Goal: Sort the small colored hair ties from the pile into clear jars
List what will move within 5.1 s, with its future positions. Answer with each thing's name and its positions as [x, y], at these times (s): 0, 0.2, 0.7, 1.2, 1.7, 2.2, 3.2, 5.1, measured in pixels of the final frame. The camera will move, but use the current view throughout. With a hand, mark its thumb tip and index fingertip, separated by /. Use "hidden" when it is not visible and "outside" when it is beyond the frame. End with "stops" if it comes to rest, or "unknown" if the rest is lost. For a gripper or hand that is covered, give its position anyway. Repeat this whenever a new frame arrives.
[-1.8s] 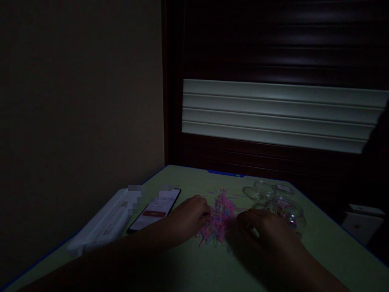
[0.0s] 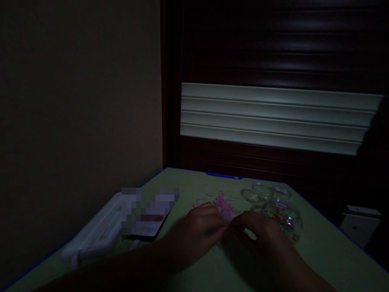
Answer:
left hand: [227, 230]/[229, 235] [225, 230]/[228, 235] [222, 227]/[226, 231] [221, 226]/[226, 232] [220, 227]/[226, 232] [218, 220]/[222, 224] [187, 212]/[185, 222] [210, 238]/[206, 236]
right hand: [236, 233]/[230, 236] [237, 234]/[232, 237] [279, 211]/[267, 206] [295, 208]/[284, 206] [292, 208]/[278, 199] [246, 225]/[244, 234] [242, 227]/[243, 241] [244, 231]/[242, 239]

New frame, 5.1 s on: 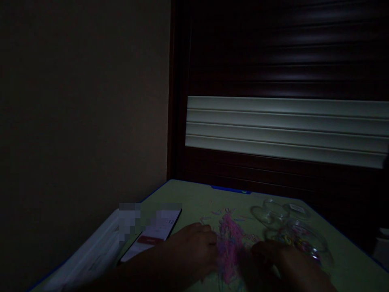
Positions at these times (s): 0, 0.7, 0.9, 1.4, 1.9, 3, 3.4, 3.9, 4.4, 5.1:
clear jar filled with colored hair ties: [305, 243] [305, 243] [305, 243] [306, 242] [321, 244] [365, 247] [376, 254] stops
empty clear jar: [275, 213] [275, 213] [275, 213] [275, 213] [275, 213] [275, 213] [275, 213] [277, 213] [278, 214] [308, 263]
left hand: [218, 270]/[214, 268] [207, 243]/[205, 248] [209, 244]/[207, 249] [212, 242]/[213, 251] [213, 239]/[215, 250] [215, 241]/[216, 252] [216, 242]/[215, 253] [216, 244]/[213, 254] [214, 246]/[212, 256] [215, 247]/[215, 258]
right hand: [259, 262]/[258, 273] [264, 256]/[260, 263] [283, 235]/[273, 231] [293, 239]/[297, 215] unknown

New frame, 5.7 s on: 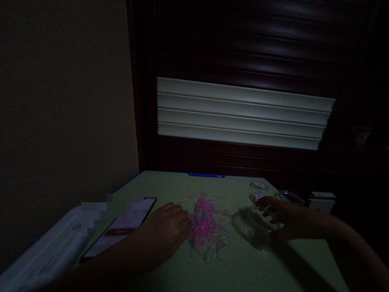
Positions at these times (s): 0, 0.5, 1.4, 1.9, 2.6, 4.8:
left hand: [186, 226]/[186, 235] [187, 226]/[186, 233] [192, 235]/[193, 242] [191, 230]/[192, 237] [203, 227]/[206, 236] [204, 232]/[205, 245]
right hand: [277, 238]/[257, 205] [252, 191]/[249, 180] [219, 214]/[215, 213] [219, 217]/[213, 219] [214, 229]/[210, 224] [275, 211]/[262, 211]

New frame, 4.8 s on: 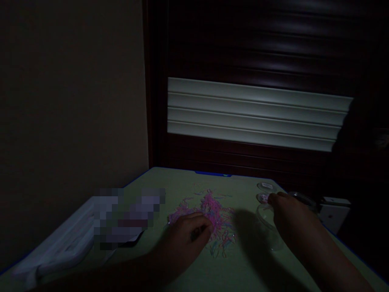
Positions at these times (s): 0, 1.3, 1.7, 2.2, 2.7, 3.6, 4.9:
left hand: [210, 226]/[211, 239] [210, 244]/[211, 242] [207, 239]/[210, 242] [207, 236]/[210, 242] [211, 237]/[212, 241] [208, 234]/[211, 240] [213, 235]/[216, 238]
right hand: [282, 211]/[269, 210] [225, 229]/[219, 240] [224, 227]/[217, 236] [224, 227]/[218, 238] [224, 224]/[219, 235] [224, 225]/[218, 235] [221, 235]/[214, 239]

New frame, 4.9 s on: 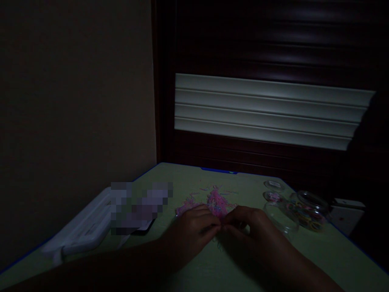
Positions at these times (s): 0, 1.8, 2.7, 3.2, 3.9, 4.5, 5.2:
left hand: [220, 228]/[223, 232] [217, 228]/[220, 233] [211, 230]/[217, 233] [211, 235]/[215, 235] [210, 238]/[222, 239] [213, 235]/[221, 240] [215, 225]/[221, 228]
right hand: [228, 228]/[221, 232] [288, 210]/[277, 211] [238, 220]/[240, 234] stops

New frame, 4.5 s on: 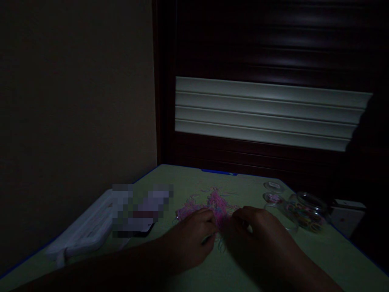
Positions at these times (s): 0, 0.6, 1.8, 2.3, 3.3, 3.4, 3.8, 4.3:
small colored hair tie: hidden hidden [221, 226] [249, 199] hidden hidden hidden hidden
left hand: [213, 237]/[221, 241] [216, 226]/[221, 229] [220, 232]/[222, 239] [219, 229]/[223, 233] [218, 229]/[222, 234] [218, 228]/[222, 233] [217, 228]/[221, 235] [211, 234]/[215, 235]
right hand: [237, 223]/[239, 236] [236, 222]/[240, 237] [231, 233]/[225, 238] [262, 206]/[256, 211] [287, 213]/[275, 214] [284, 210]/[272, 211] [241, 223]/[237, 232] [238, 226]/[239, 241]

